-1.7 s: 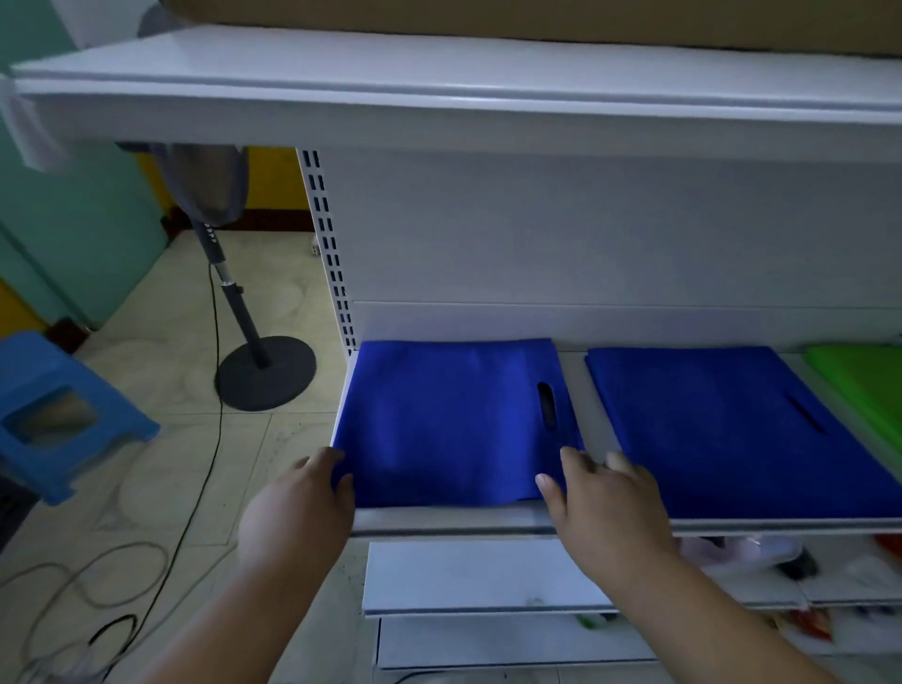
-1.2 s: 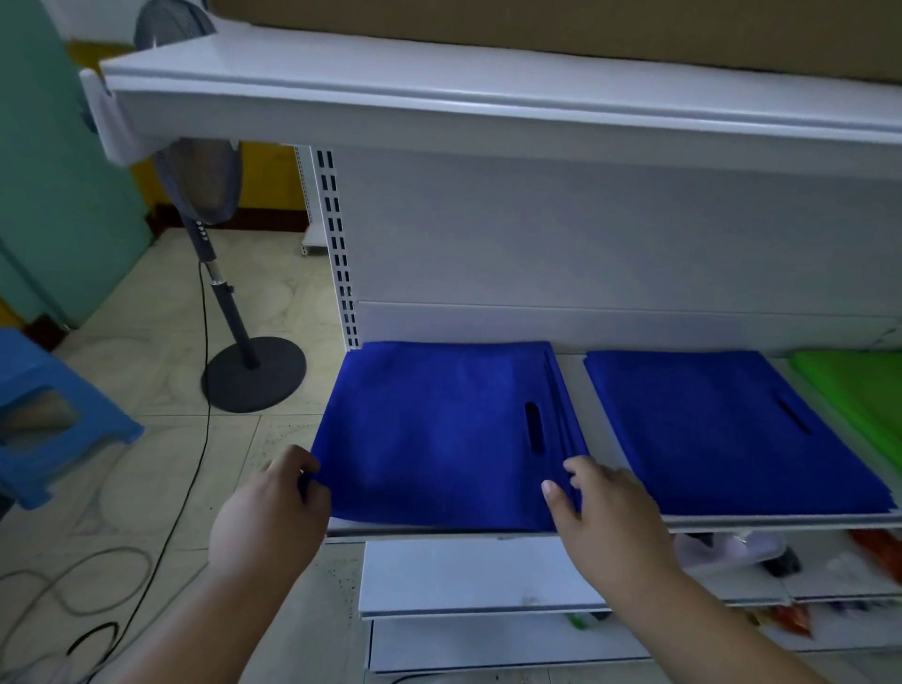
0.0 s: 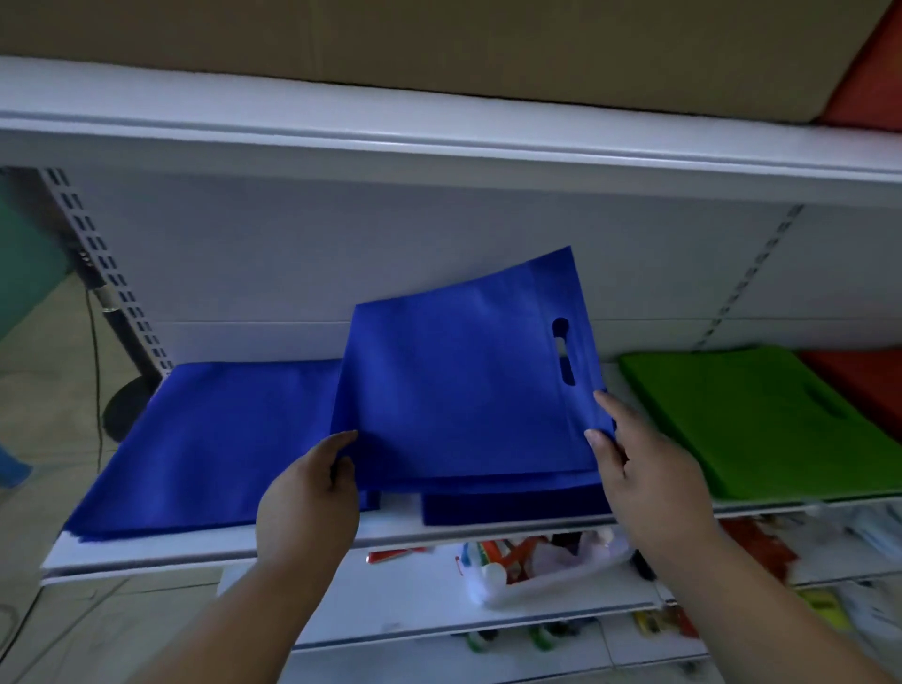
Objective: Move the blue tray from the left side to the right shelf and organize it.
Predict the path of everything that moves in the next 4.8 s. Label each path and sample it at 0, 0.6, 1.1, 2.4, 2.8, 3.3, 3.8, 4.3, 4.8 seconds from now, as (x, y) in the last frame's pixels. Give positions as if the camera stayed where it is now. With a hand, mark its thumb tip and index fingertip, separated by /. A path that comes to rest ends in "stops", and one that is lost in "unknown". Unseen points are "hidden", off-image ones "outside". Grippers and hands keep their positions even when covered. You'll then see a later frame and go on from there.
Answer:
blue fabric bags: (465, 384) (533, 437) (539, 430) (539, 430) (539, 430) (539, 430) hidden hidden hidden
blue fabric bags: (225, 444) (225, 444) (225, 444) (262, 453) (251, 463) (363, 390) (528, 414) (522, 437) (540, 435)
left hand: (334, 456)/(350, 424) (454, 490)/(454, 480) (364, 512)/(341, 483) (43, 525)/(70, 507) (44, 541)/(71, 522) (198, 478)/(216, 451) (432, 465)/(439, 446) (449, 487)/(448, 472) (302, 523)/(293, 501)
right hand: (592, 428)/(595, 386) (639, 462)/(642, 452) (517, 426)/(521, 392) (309, 485)/(348, 456) (318, 472)/(323, 421) (469, 412)/(464, 378) (650, 431)/(638, 404) (634, 463)/(631, 438) (456, 433)/(463, 398)

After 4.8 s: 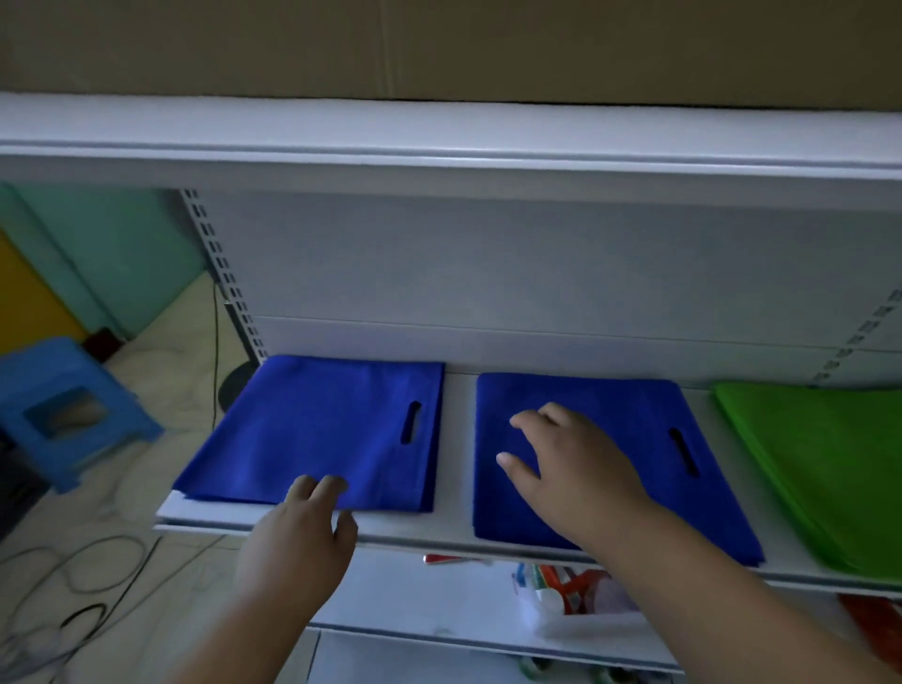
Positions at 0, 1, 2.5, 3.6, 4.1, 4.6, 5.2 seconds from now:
blue fabric bags: (327, 430) (343, 432) (548, 394) (593, 459) stops
blue fabric bags: hidden hidden (315, 429) (315, 429) (315, 429) (307, 428) (302, 442)
left hand: (346, 512)/(342, 490) (181, 466)/(191, 448) (420, 458)/(432, 440) (407, 497)/(397, 475) (200, 482)/(205, 475) (187, 462)/(198, 456) (161, 474)/(172, 460)
right hand: (497, 446)/(509, 410) (346, 481)/(377, 470) (684, 440)/(692, 392) (576, 446)/(592, 416) (356, 420)/(385, 397) (362, 462)/(394, 459) (363, 466)/(414, 467)

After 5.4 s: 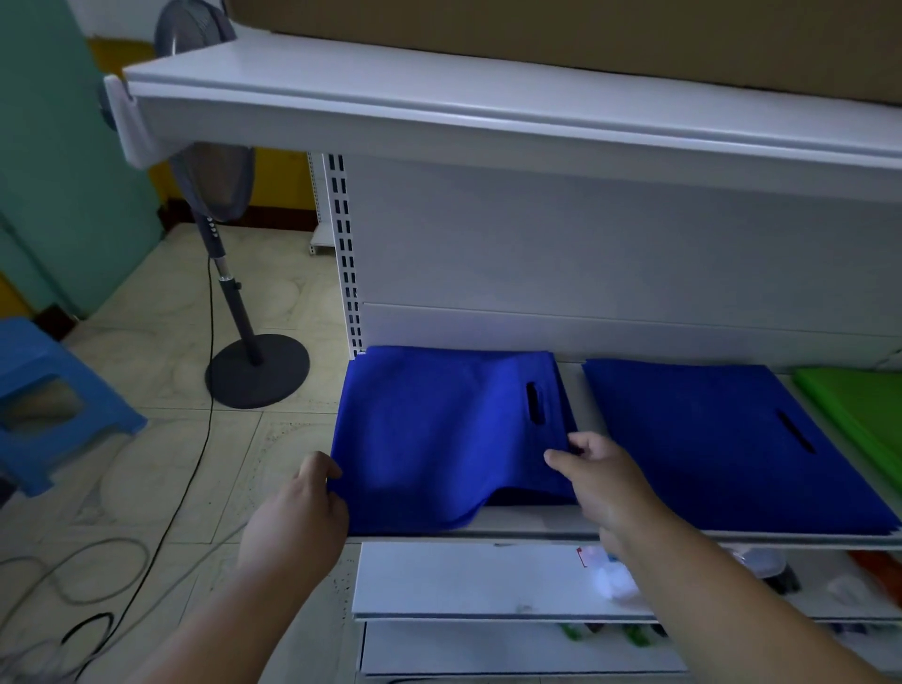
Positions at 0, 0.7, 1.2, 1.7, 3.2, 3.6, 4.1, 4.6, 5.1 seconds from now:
blue fabric bags: (448, 440) (472, 434) (464, 455) (514, 412) (734, 442) stops
blue fabric bags: hidden hidden hidden hidden (462, 426) (462, 426) (450, 427) (443, 430) (443, 430)
left hand: (324, 487)/(331, 471) (361, 491)/(370, 480) (357, 519)/(370, 504) (405, 500)/(414, 476) (457, 480)/(441, 460) (365, 475)/(359, 459) (351, 470)/(348, 453) (324, 476)/(334, 460) (318, 482)/(330, 465)
right hand: (545, 449)/(557, 434) (595, 436)/(584, 396) (588, 471)/(587, 425) (676, 426)/(657, 397) (646, 403)/(647, 368) (556, 421)/(569, 396) (523, 469)/(549, 432) (540, 427)/(545, 445) (529, 439)/(539, 439)

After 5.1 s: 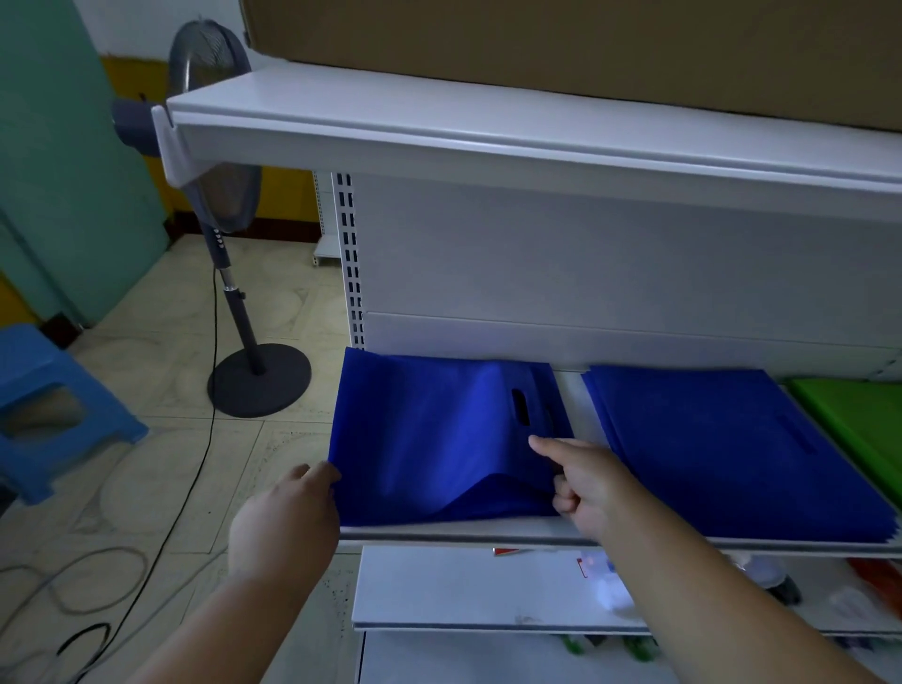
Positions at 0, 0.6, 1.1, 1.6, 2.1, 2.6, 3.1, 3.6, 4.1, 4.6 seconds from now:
blue fabric bags: (444, 437) (442, 467) (481, 428) (643, 378) (708, 444) (698, 452) (727, 452) stops
left hand: (322, 485)/(333, 470) (322, 505)/(336, 498) (375, 478)/(379, 470) (560, 444)/(562, 436) (658, 474)/(655, 466) (648, 475)/(639, 471) (451, 485)/(436, 470) (355, 484)/(345, 470) (334, 477)/(329, 456) (331, 480)/(329, 457)
right hand: (528, 445)/(538, 446) (551, 494)/(570, 465) (605, 443)/(617, 397) (829, 417)/(837, 390) (862, 476)/(858, 457) (841, 480)/(857, 458) (609, 463)/(621, 444) (532, 476)/(555, 450) (535, 474)/(558, 449) (522, 490)/(567, 449)

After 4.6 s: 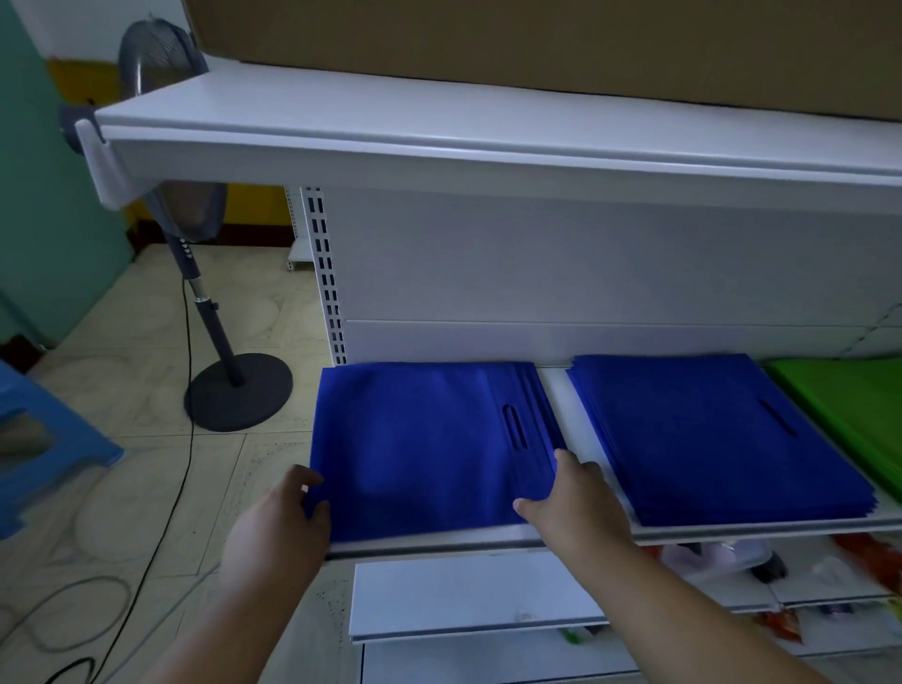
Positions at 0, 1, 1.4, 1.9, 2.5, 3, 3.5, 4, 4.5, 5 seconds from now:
blue fabric bags: (427, 448) (646, 391) (712, 437) stops
blue fabric bags: hidden (440, 440) (440, 440) (440, 440) (440, 440) (431, 442) (421, 448) (422, 453) stops
left hand: (317, 498)/(314, 475) (540, 448)/(543, 447) (625, 462)/(619, 451) (632, 470)/(601, 459) (358, 496)/(348, 479) (315, 494)/(312, 472) (311, 489)/(293, 463) (314, 492)/(299, 463) (324, 492)/(307, 464) (315, 501)/(296, 477)
right hand: (515, 493)/(557, 447) (816, 411)/(806, 385) (844, 445)/(831, 412) (809, 449)/(803, 419) (536, 476)/(546, 447) (512, 476)/(525, 459) (520, 482)/(548, 441) (529, 483)/(546, 445) (545, 480)/(555, 481) (546, 486)/(551, 489)

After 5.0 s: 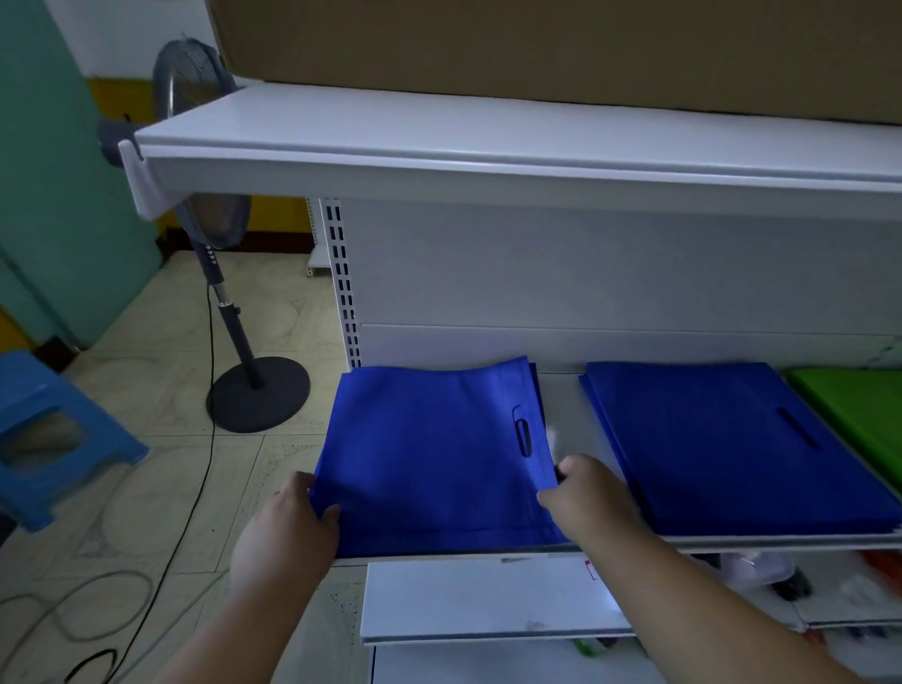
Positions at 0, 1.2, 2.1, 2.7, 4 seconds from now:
blue fabric bags: (437, 458) (727, 412) (726, 445) (717, 446) (716, 441)
left hand: (329, 499)/(311, 476) (642, 453)/(627, 432) (694, 516)/(652, 472) (689, 520)/(649, 461) (696, 510)/(639, 449)
right hand: (556, 491)/(561, 494) (894, 441)/(888, 412) (864, 509)/(847, 461) (846, 523)/(846, 481) (839, 516)/(838, 444)

